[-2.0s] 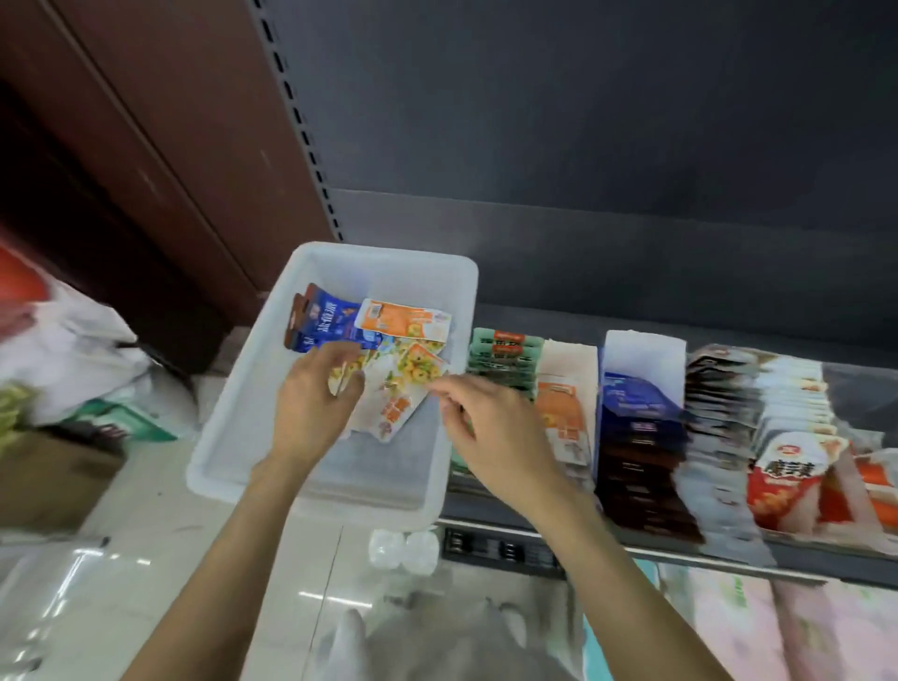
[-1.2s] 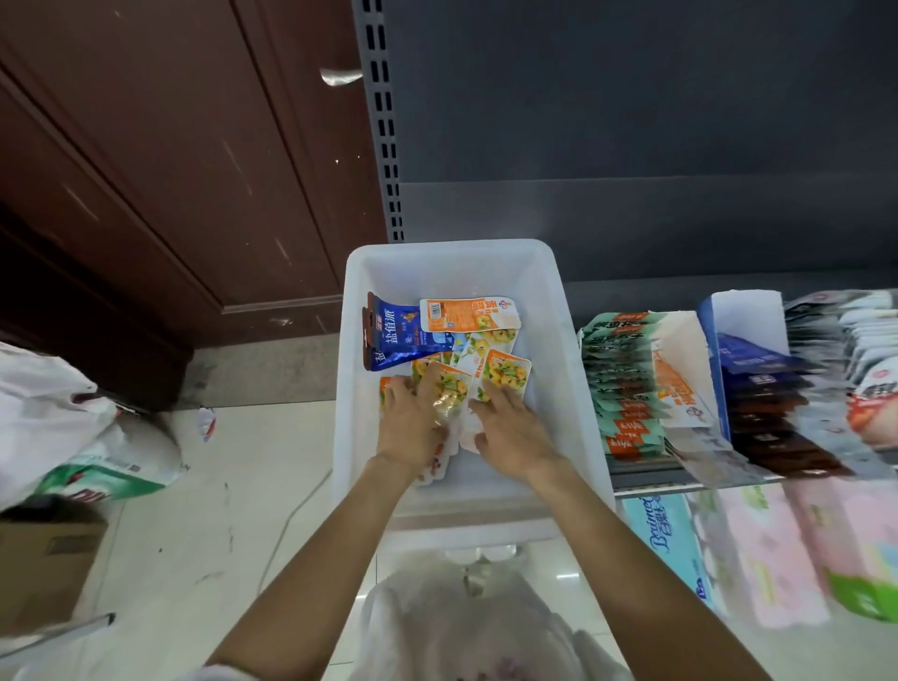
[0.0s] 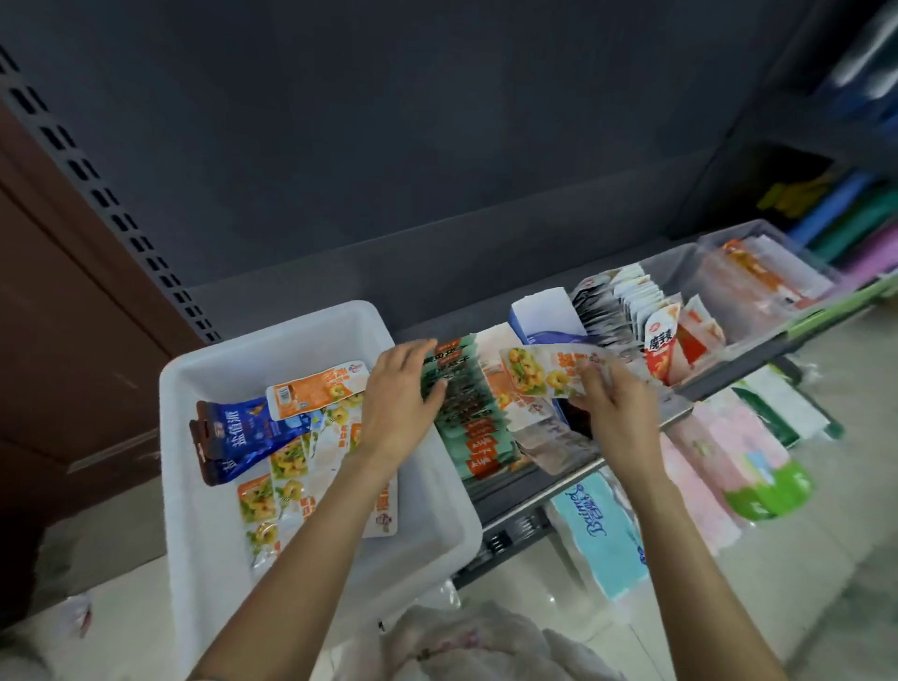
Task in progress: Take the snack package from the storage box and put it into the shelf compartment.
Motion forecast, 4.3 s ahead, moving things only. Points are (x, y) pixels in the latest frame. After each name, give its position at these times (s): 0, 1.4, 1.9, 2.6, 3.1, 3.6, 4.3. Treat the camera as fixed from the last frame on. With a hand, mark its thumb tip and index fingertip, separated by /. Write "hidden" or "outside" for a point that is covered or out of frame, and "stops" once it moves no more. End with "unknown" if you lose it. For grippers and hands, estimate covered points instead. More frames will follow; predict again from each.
white and orange snack packet: (376, 484) (371, 468) (340, 454) (567, 378) (523, 388) hidden hidden
left hand: (443, 373)/(430, 331) (378, 495)/(352, 465) (316, 425)/(301, 399) (542, 369)/(543, 365) (522, 403)/(525, 389) (344, 452)/(320, 422) (342, 480)/(323, 455)
right hand: (582, 359)/(572, 370) (382, 483)/(358, 429) (348, 449)/(345, 413) (599, 384)/(598, 378) (544, 406)/(536, 394) (383, 438)/(358, 416) (369, 479)/(347, 457)

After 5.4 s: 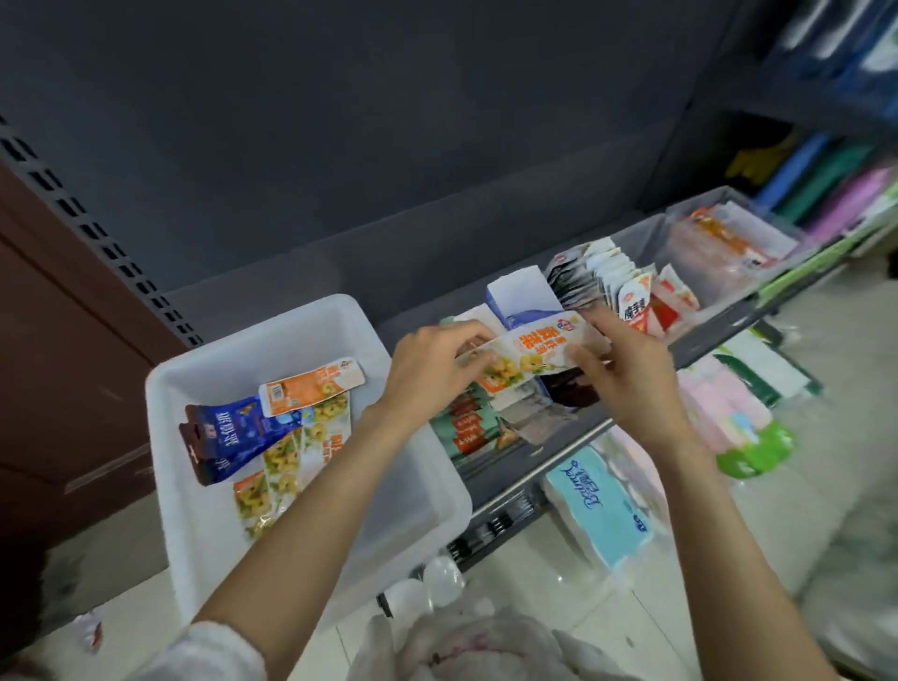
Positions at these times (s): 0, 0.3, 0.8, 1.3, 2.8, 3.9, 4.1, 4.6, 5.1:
white and orange snack packet: (533, 351) (551, 326) (500, 359) (490, 354) hidden hidden hidden hidden hidden
white and orange snack packet: (327, 435) (327, 435) (327, 435) (327, 435) (342, 392) (498, 338) (490, 341) hidden hidden
left hand: (496, 355)/(496, 338) (457, 348)/(446, 307) (445, 349)/(440, 319) (442, 350)/(437, 313) (318, 423)/(299, 387) (498, 372)/(497, 360) (494, 374)/(494, 366) (439, 362)/(435, 368) (337, 471)/(316, 433)
right hand: (572, 345)/(569, 323) (594, 316)/(582, 301) (504, 351)/(490, 343) (516, 379)/(501, 362) (353, 394)/(350, 382) (516, 337)/(497, 328) (507, 330)/(489, 332) (500, 344)/(474, 328) (330, 402)/(302, 384)

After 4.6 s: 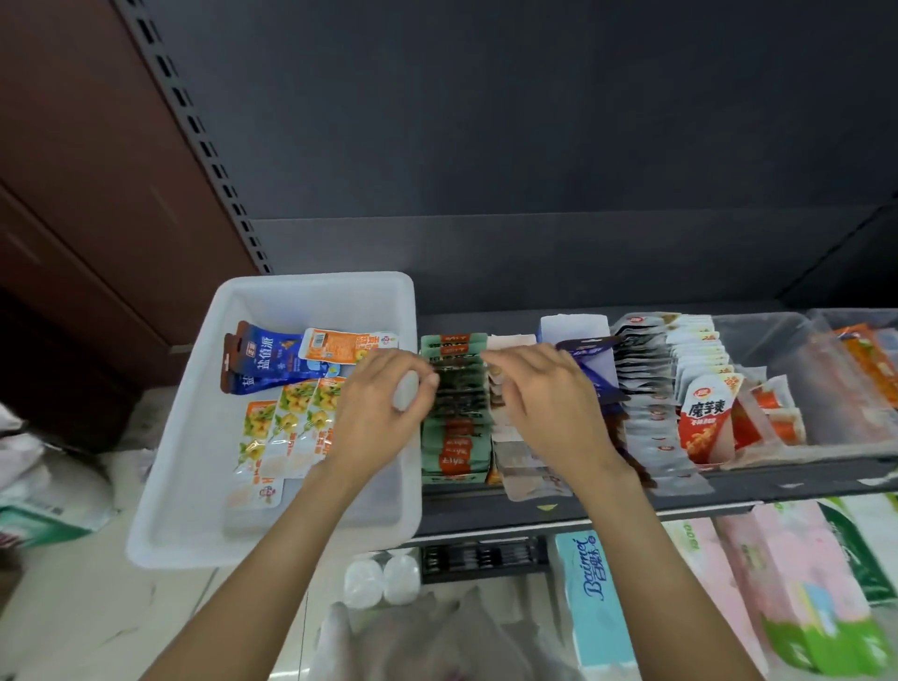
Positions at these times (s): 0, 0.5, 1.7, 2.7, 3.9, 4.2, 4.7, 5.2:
white and orange snack packet with barcode: (348, 347) (353, 346) (343, 419) (549, 321) (503, 372) hidden hidden hidden
white and orange snack packet: (319, 427) (319, 427) (319, 427) (319, 427) (319, 427) (321, 442) (320, 390) (530, 302)
left hand: (433, 372)/(430, 376) (325, 432)/(325, 390) (296, 414)/(312, 380) (499, 388)/(510, 377) (313, 430)/(276, 395) (322, 460)/(304, 407) (277, 382)/(270, 347) (493, 309)/(492, 301)
right hand: (507, 380)/(487, 353) (347, 368)/(332, 342) (338, 424)/(331, 405) (560, 317)/(561, 296) (325, 411)/(315, 382) (326, 430)/(298, 396) (303, 385)/(306, 371) (543, 304)/(551, 289)

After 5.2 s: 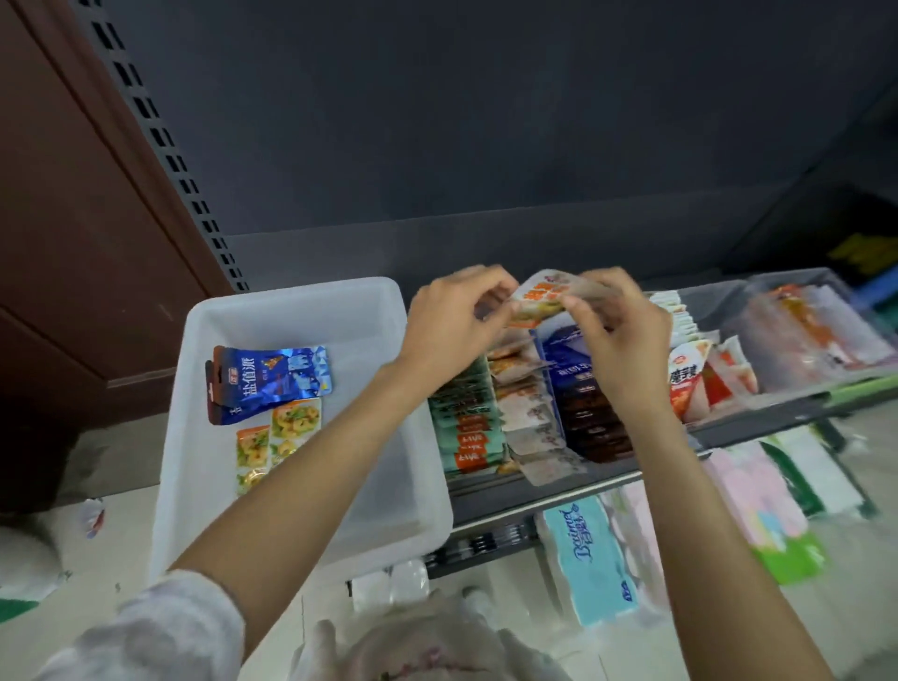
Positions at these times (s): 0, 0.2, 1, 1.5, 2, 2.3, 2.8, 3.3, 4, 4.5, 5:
white and orange snack packet: (550, 296) (537, 308) (518, 336) hidden hidden hidden hidden hidden hidden hidden hidden
white and orange snack packet: (293, 431) (293, 431) (293, 431) (293, 431) (303, 448) (333, 452) (348, 392) (628, 253) (519, 327) hidden hidden
white and orange snack packet: (253, 465) (253, 465) (253, 465) (253, 465) (253, 465) (253, 465) (253, 465) (253, 465) (253, 465) (253, 465) (292, 451)
left hand: (514, 306)/(512, 298) (514, 313)/(508, 305) (506, 331)/(507, 310) (441, 324)/(436, 320) (324, 458)/(274, 425) (328, 469)/(301, 439) (364, 377)/(359, 362) (522, 352)/(519, 314) (515, 369)/(520, 361) (342, 393)/(327, 378) (296, 464)/(294, 426)
right hand: (564, 297)/(570, 282) (555, 297)/(557, 291) (538, 321)/(523, 318) (510, 323)/(490, 304) (321, 447)/(283, 419) (353, 441)/(340, 417) (353, 415)/(378, 410) (630, 274)/(624, 264) (542, 311)/(528, 320) (440, 335)/(424, 327) (320, 439)/(314, 427)

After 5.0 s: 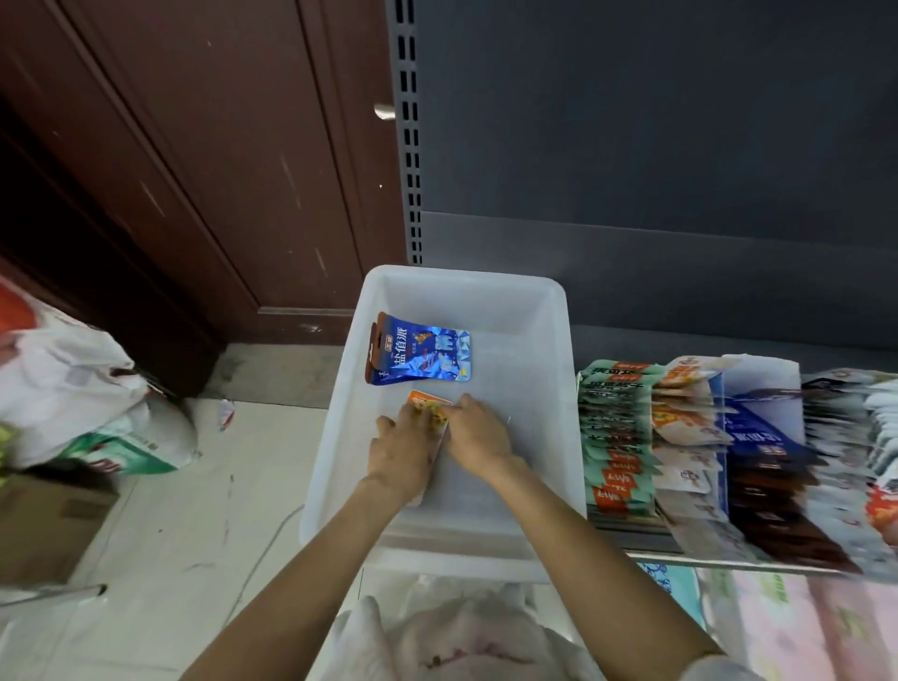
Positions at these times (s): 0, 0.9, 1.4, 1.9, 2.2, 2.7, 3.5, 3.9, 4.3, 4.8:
white and orange snack packet: (425, 428) (694, 396) outside (725, 368) (701, 385) hidden hidden hidden hidden hidden
blue snack pouch: (422, 350) (422, 350) (422, 350) (422, 350) (422, 350) (422, 350) (463, 396) (503, 376) (639, 429) outside
left hand: (424, 441)/(427, 404) (675, 394)/(669, 361) (694, 411)/(703, 365) (672, 434)/(695, 425) (685, 428)/(695, 421) (463, 358)/(467, 337) (435, 409)/(440, 388) (476, 401)/(478, 379) (601, 433)/(619, 412) (795, 434)/(816, 388)
right hand: (450, 424)/(443, 410) (724, 425)/(697, 394) outside (728, 331)/(689, 330) (702, 360)/(681, 368) (665, 344)/(650, 323) (456, 411)/(488, 379) (512, 378)/(511, 363) (700, 436)/(716, 427) outside

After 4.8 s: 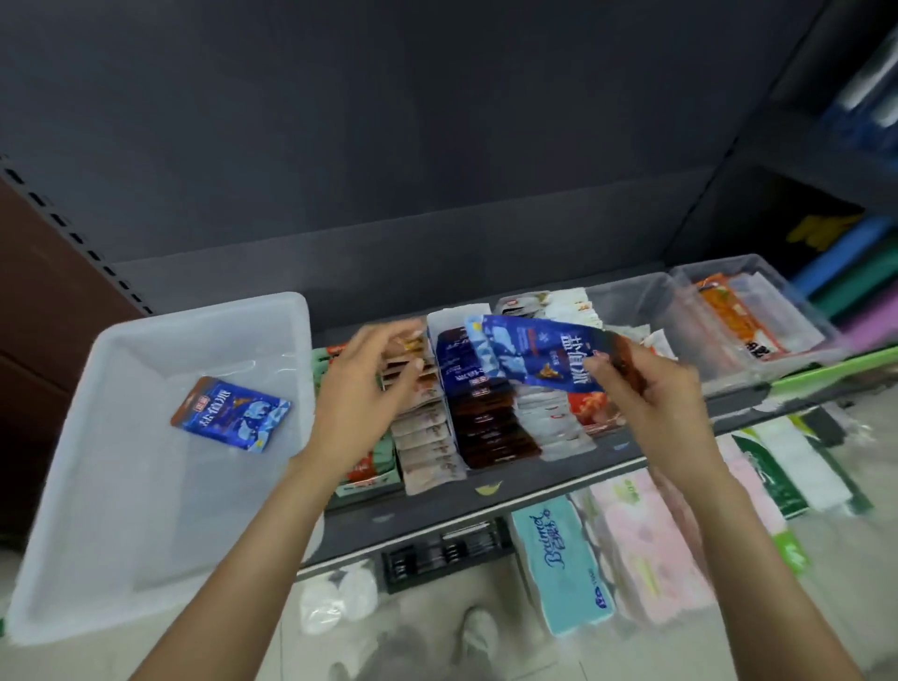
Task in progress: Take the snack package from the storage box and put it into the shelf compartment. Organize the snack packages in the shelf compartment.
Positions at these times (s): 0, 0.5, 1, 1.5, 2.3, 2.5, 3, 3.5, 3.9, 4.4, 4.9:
blue snack pouch: (551, 352) (508, 289) (467, 362) (470, 357) (475, 350) (475, 350) (475, 350) (475, 350) (475, 350) (475, 350) hidden
blue snack pouch: (232, 413) (232, 413) (232, 413) (232, 413) (253, 424) (239, 397) (376, 362) (513, 335) (575, 255) (480, 287) (467, 354)
left hand: (419, 361)/(421, 320) (457, 388)/(474, 384) (460, 397)/(471, 384) (246, 399)/(241, 385) (226, 426)/(204, 396) (204, 400)/(206, 387) (334, 363)/(338, 335) (472, 302)/(477, 292) (479, 373)/(477, 352) (461, 373)/(468, 359) (461, 366)/(463, 360)
right hand: (589, 359)/(579, 347) (554, 273)/(540, 254) (480, 335)/(459, 336) (369, 331)/(352, 314) (245, 435)/(251, 402) (231, 404)/(231, 379) (362, 350)/(374, 307) (557, 315)/(553, 302) (607, 246)/(598, 231) (518, 241)/(511, 236) (471, 320)/(460, 330)

